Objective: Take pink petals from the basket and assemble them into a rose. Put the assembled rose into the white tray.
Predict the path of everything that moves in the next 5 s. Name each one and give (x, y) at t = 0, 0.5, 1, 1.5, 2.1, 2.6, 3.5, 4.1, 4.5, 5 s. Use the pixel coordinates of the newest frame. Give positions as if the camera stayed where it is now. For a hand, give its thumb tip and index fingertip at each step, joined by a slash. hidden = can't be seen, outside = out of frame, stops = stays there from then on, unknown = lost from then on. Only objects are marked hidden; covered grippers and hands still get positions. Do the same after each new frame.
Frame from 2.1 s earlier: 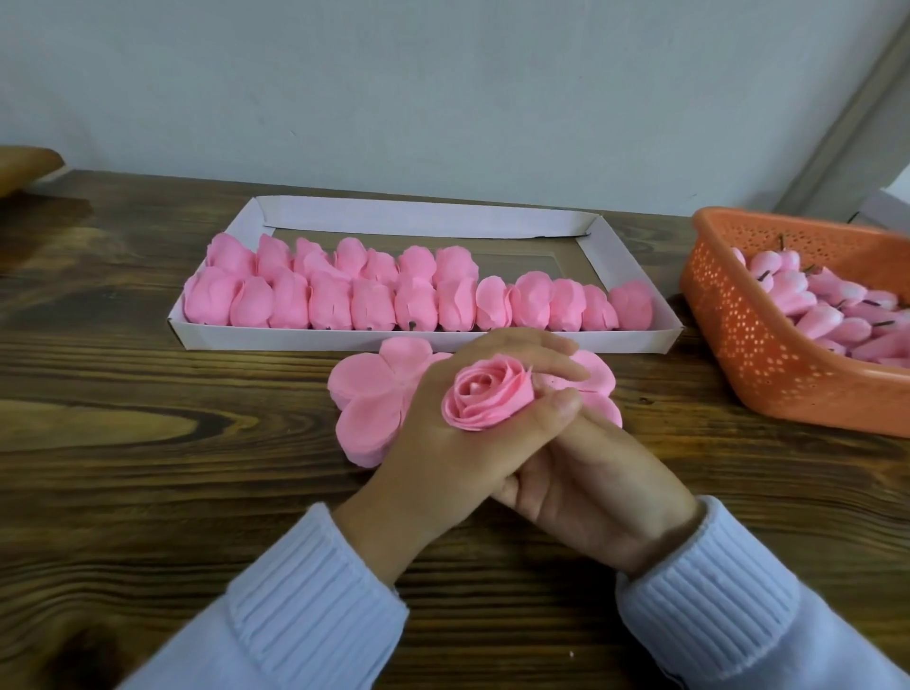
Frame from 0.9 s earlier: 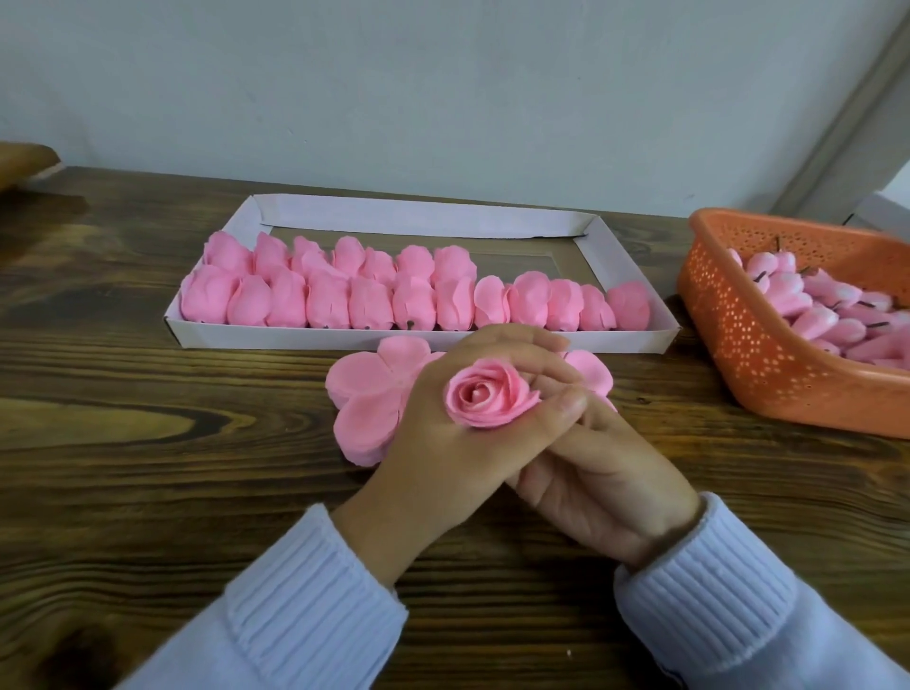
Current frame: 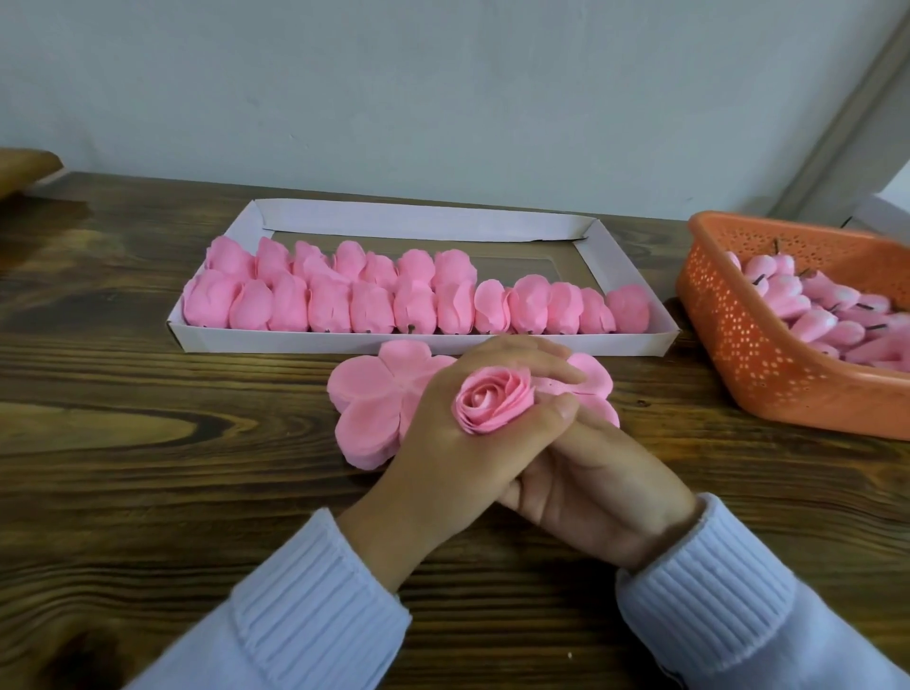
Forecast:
pink foam rose: (493, 400) (497, 405) (491, 399) (489, 399) (486, 400) (483, 399) (486, 393) (525, 344) (511, 355) (555, 235)
left hand: (570, 403)/(588, 379) (585, 401)/(594, 384) (572, 395)/(580, 382) (561, 388)/(578, 373) (561, 385)/(577, 381) (556, 381)/(572, 374) (533, 363)/(563, 336) (578, 375)/(509, 312) (521, 353)/(492, 308) (487, 338)/(452, 290)
right hand: (502, 398)/(458, 391) (505, 390)/(457, 380) (504, 396)/(451, 385) (503, 398)/(453, 386) (524, 407)/(460, 364) (512, 411)/(456, 375) (529, 361)/(465, 367) (537, 379)/(516, 337) (508, 382)/(533, 369) (552, 246)/(569, 201)

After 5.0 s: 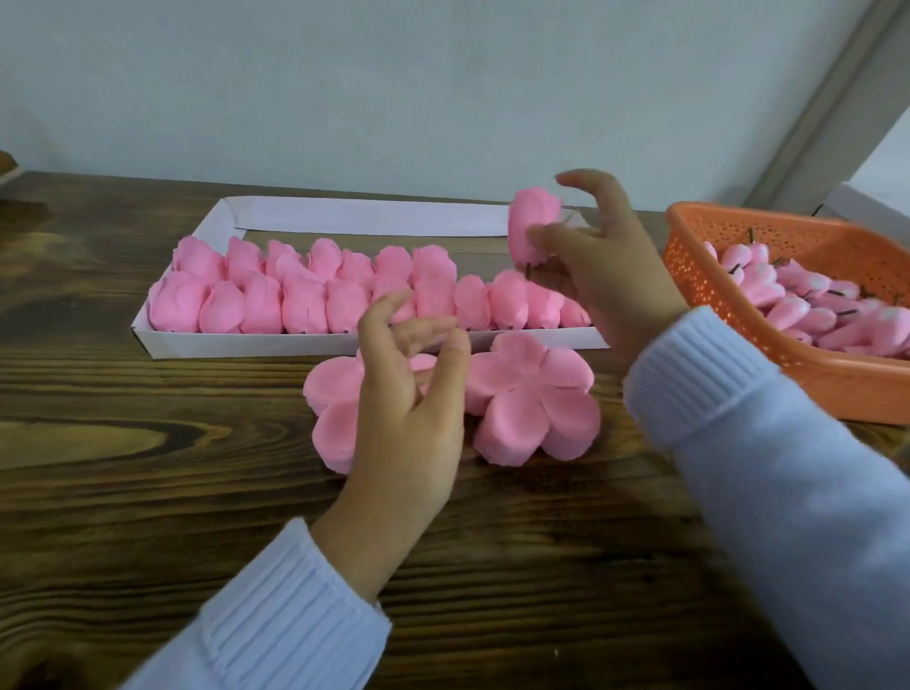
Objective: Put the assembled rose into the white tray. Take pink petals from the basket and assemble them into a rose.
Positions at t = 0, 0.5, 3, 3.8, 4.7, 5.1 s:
pink foam rose: (533, 228) (478, 239) (477, 267) stops
pink rose bud with stem: hidden hidden hidden (602, 362) (592, 376) (592, 381)
pink five-petal sheet: (529, 387) (529, 387) (529, 387) (536, 384) (516, 372) (510, 388)
left hand: (465, 335)/(428, 286) (500, 377)/(463, 295) unknown
right hand: (530, 240)/(546, 193) (481, 239)/(479, 211) unknown

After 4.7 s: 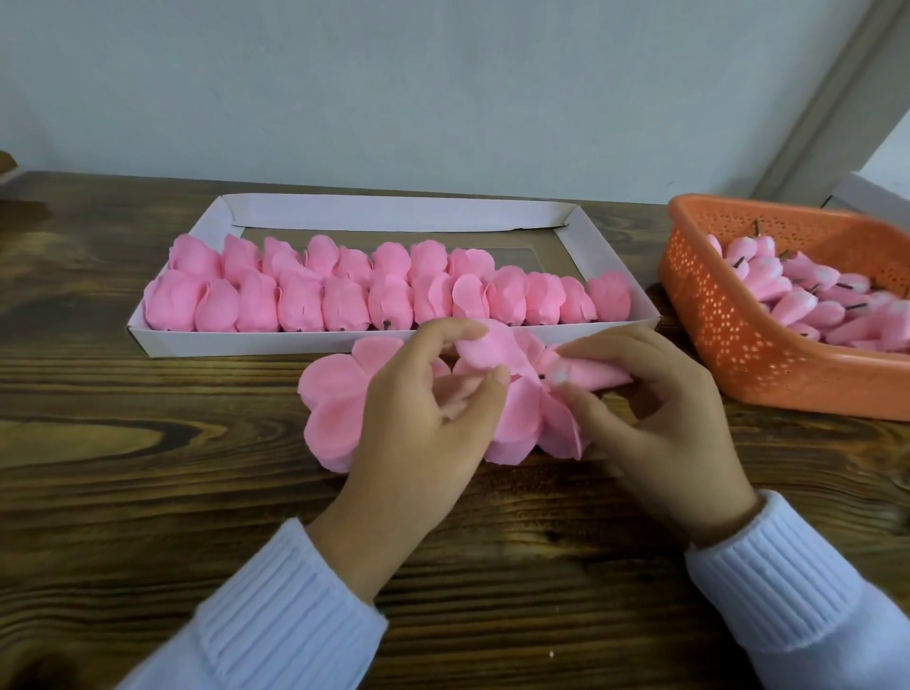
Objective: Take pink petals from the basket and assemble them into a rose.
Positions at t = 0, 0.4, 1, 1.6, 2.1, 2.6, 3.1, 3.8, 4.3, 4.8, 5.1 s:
pink rose bud with stem: (589, 374) (587, 379) (576, 374) (544, 356) (496, 382) (471, 384) (466, 391) (483, 414) (516, 396) (514, 437) (517, 420)
pink five-petal sheet: (509, 370) (504, 386) (533, 374) (520, 368) (508, 392) (484, 391) (477, 390) hidden hidden hidden hidden
left hand: (507, 374)/(498, 337) (493, 376)/(461, 338) (519, 374)/(442, 255) (487, 355)/(454, 227) (481, 335)/(464, 286) (461, 331)/(451, 298) (539, 377)/(513, 305) (528, 420)/(519, 308) (562, 434)/(513, 288) (556, 456)/(553, 326) (558, 440)/(561, 345)
right hand: (558, 384)/(555, 355) (557, 385)/(562, 353) (544, 399)/(552, 360) (504, 376)/(518, 327) (495, 373)/(444, 349) (509, 378)/(469, 341) (476, 421)/(444, 349) (476, 403)/(478, 382) (552, 350)/(551, 343) (514, 402)/(515, 404) (535, 375)/(531, 380)

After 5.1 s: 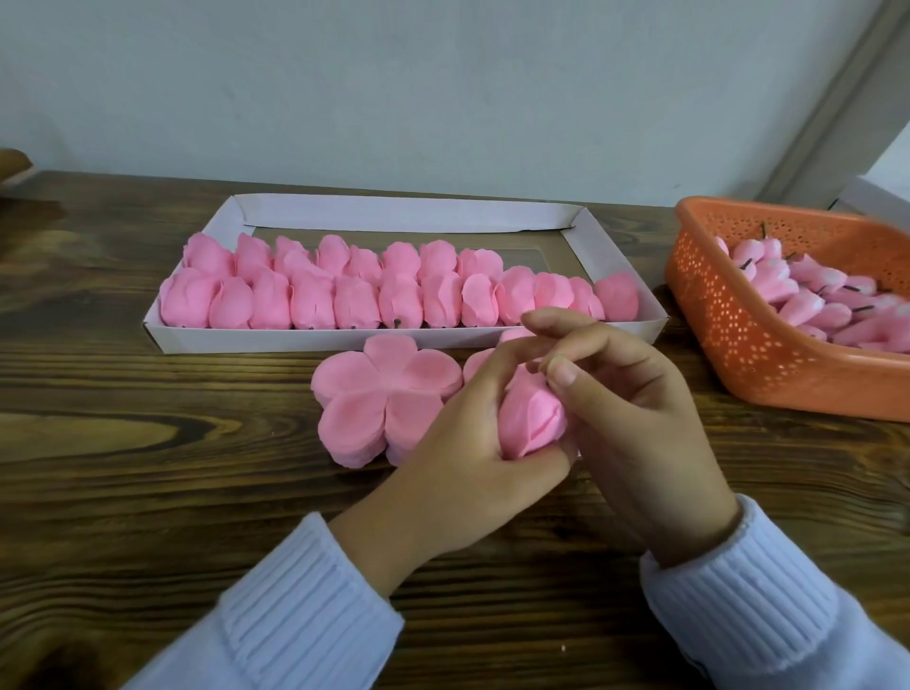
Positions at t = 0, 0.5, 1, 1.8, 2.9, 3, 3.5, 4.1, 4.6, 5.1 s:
pink rose bud with stem: (530, 415) (519, 400) (632, 361) (610, 363) (606, 364) (606, 364) (608, 364) (607, 364) (605, 366) (542, 412)
pink five-petal sheet: (387, 388) (387, 388) (387, 388) (387, 388) (387, 388) (387, 388) (396, 382) (425, 358) (419, 346) (447, 332)
left hand: (570, 436)/(573, 343) (572, 436)/(504, 288) (518, 405)/(515, 277) (348, 362)/(364, 342) (343, 350)/(338, 351) (339, 354)/(332, 343) (353, 355)/(348, 358) (413, 318)/(402, 310) (392, 310)/(407, 311) (413, 299)/(406, 310)
right hand: (550, 371)/(546, 376) (464, 432)/(462, 363) (591, 372)/(592, 361) (551, 371)/(561, 358) (549, 371)/(557, 370) (546, 372)/(558, 371) (552, 372)/(561, 371) (546, 366)/(559, 365) (543, 371)/(559, 368) (490, 428)/(484, 424)

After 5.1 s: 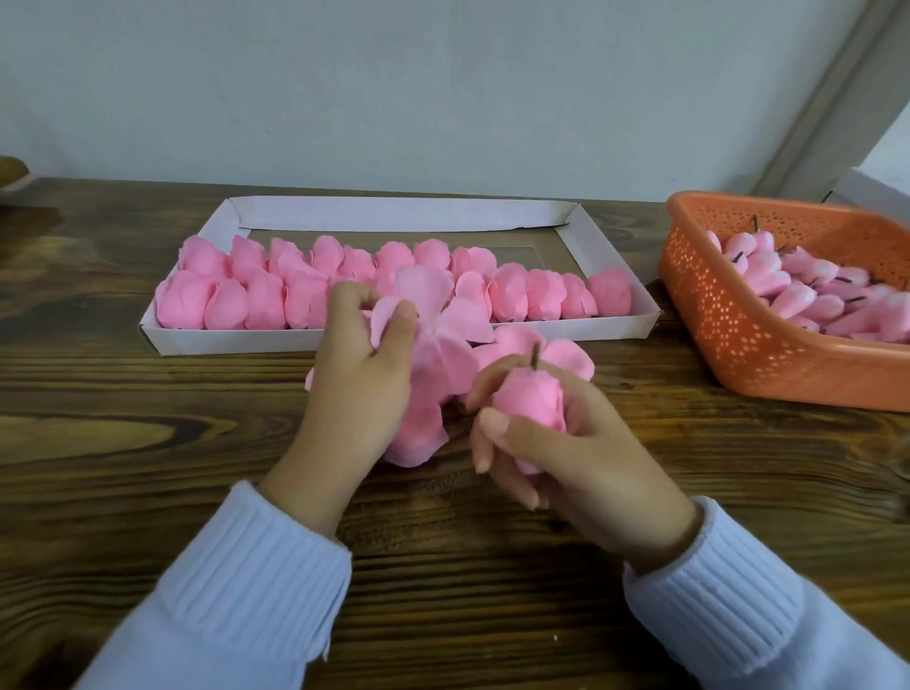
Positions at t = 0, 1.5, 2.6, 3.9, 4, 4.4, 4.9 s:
pink rose bud with stem: (529, 405) (536, 397) (472, 366) (486, 369) (488, 372) (481, 372) (485, 382)
pink five-petal sheet: (431, 327) (536, 404) (488, 361) (490, 371) (490, 373) (481, 373) hidden
left hand: (404, 297)/(397, 308) (524, 356)/(497, 294) (517, 366)/(496, 308) (544, 391)/(519, 317) (551, 393)/(524, 317) (536, 391)/(512, 322) (536, 391)/(519, 345)
right hand: (478, 421)/(473, 418) (490, 463)/(496, 397) (540, 349)/(416, 365) (530, 357)/(516, 396) (527, 360)/(512, 400) (520, 364)/(504, 399) (529, 376)/(522, 351)

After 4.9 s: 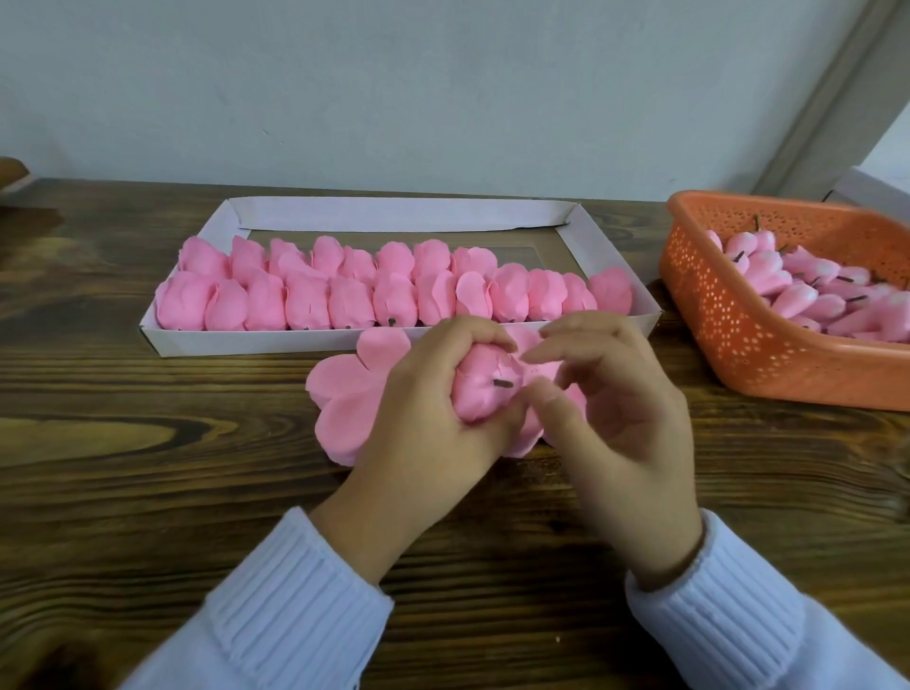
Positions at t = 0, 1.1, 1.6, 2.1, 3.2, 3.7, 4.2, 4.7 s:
pink rose bud with stem: (486, 383) (510, 413) (519, 396) (515, 402) (497, 383) (510, 391) (494, 381) (513, 369)
left hand: (538, 392)/(520, 346) (549, 443)/(561, 334) (553, 431)/(562, 347) (577, 437)/(536, 315) (576, 430)/(562, 348) (584, 463)/(563, 337) (562, 404)/(545, 370) (573, 446)/(536, 308)
right hand: (532, 377)/(524, 352) (523, 372)/(525, 373) (550, 345)/(551, 351) (522, 398)/(502, 369) (504, 388)/(451, 371) (513, 366)/(460, 380) (520, 388)/(446, 386) (520, 370)/(442, 354)

